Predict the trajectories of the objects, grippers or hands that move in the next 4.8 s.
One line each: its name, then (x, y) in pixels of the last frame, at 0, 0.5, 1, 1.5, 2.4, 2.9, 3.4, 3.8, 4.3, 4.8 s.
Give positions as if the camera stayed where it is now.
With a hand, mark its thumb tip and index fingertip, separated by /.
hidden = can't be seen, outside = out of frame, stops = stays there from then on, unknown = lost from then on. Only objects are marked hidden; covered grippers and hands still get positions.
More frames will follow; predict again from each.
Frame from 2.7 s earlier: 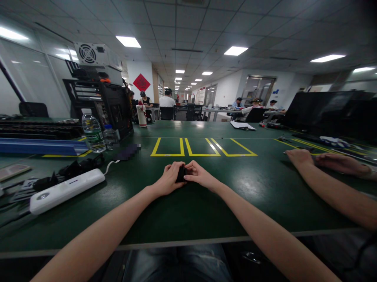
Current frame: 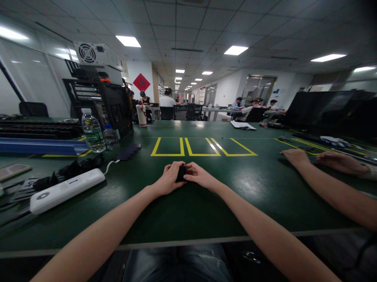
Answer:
small black mouse-like device: (181, 174) (181, 174) (182, 174) (182, 173) (180, 170) (161, 182) (73, 212) (120, 193) (184, 171) (183, 174)
left hand: (185, 182)/(187, 166) (185, 182)/(187, 166) (185, 182)/(187, 166) (185, 181)/(187, 164) (186, 177)/(183, 163) (164, 188)/(166, 172) (84, 216)/(89, 192) (128, 200)/(130, 181) (188, 180)/(190, 164) (187, 183)/(190, 164)
right hand: (185, 178)/(184, 169) (186, 174)/(185, 169) (186, 179)/(185, 168) (187, 179)/(185, 167) (192, 181)/(194, 171) (170, 192)/(171, 181) (76, 216)/(86, 203) (124, 194)/(126, 186) (189, 170)/(186, 166) (187, 175)/(187, 168)

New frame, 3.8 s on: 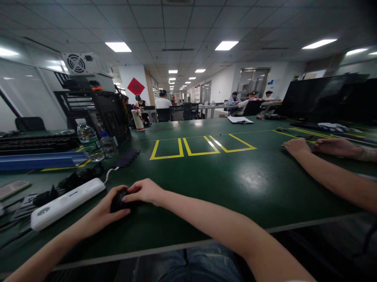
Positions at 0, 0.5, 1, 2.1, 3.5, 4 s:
small black mouse-like device: (120, 201) (182, 173) (181, 176) stops
left hand: (128, 207)/(129, 187) (187, 182)/(188, 165) stops
right hand: (123, 202)/(125, 193) (187, 171)/(184, 167) (185, 176)/(185, 169) (184, 174)/(184, 169) (184, 174)/(184, 169) (185, 177)/(185, 170)

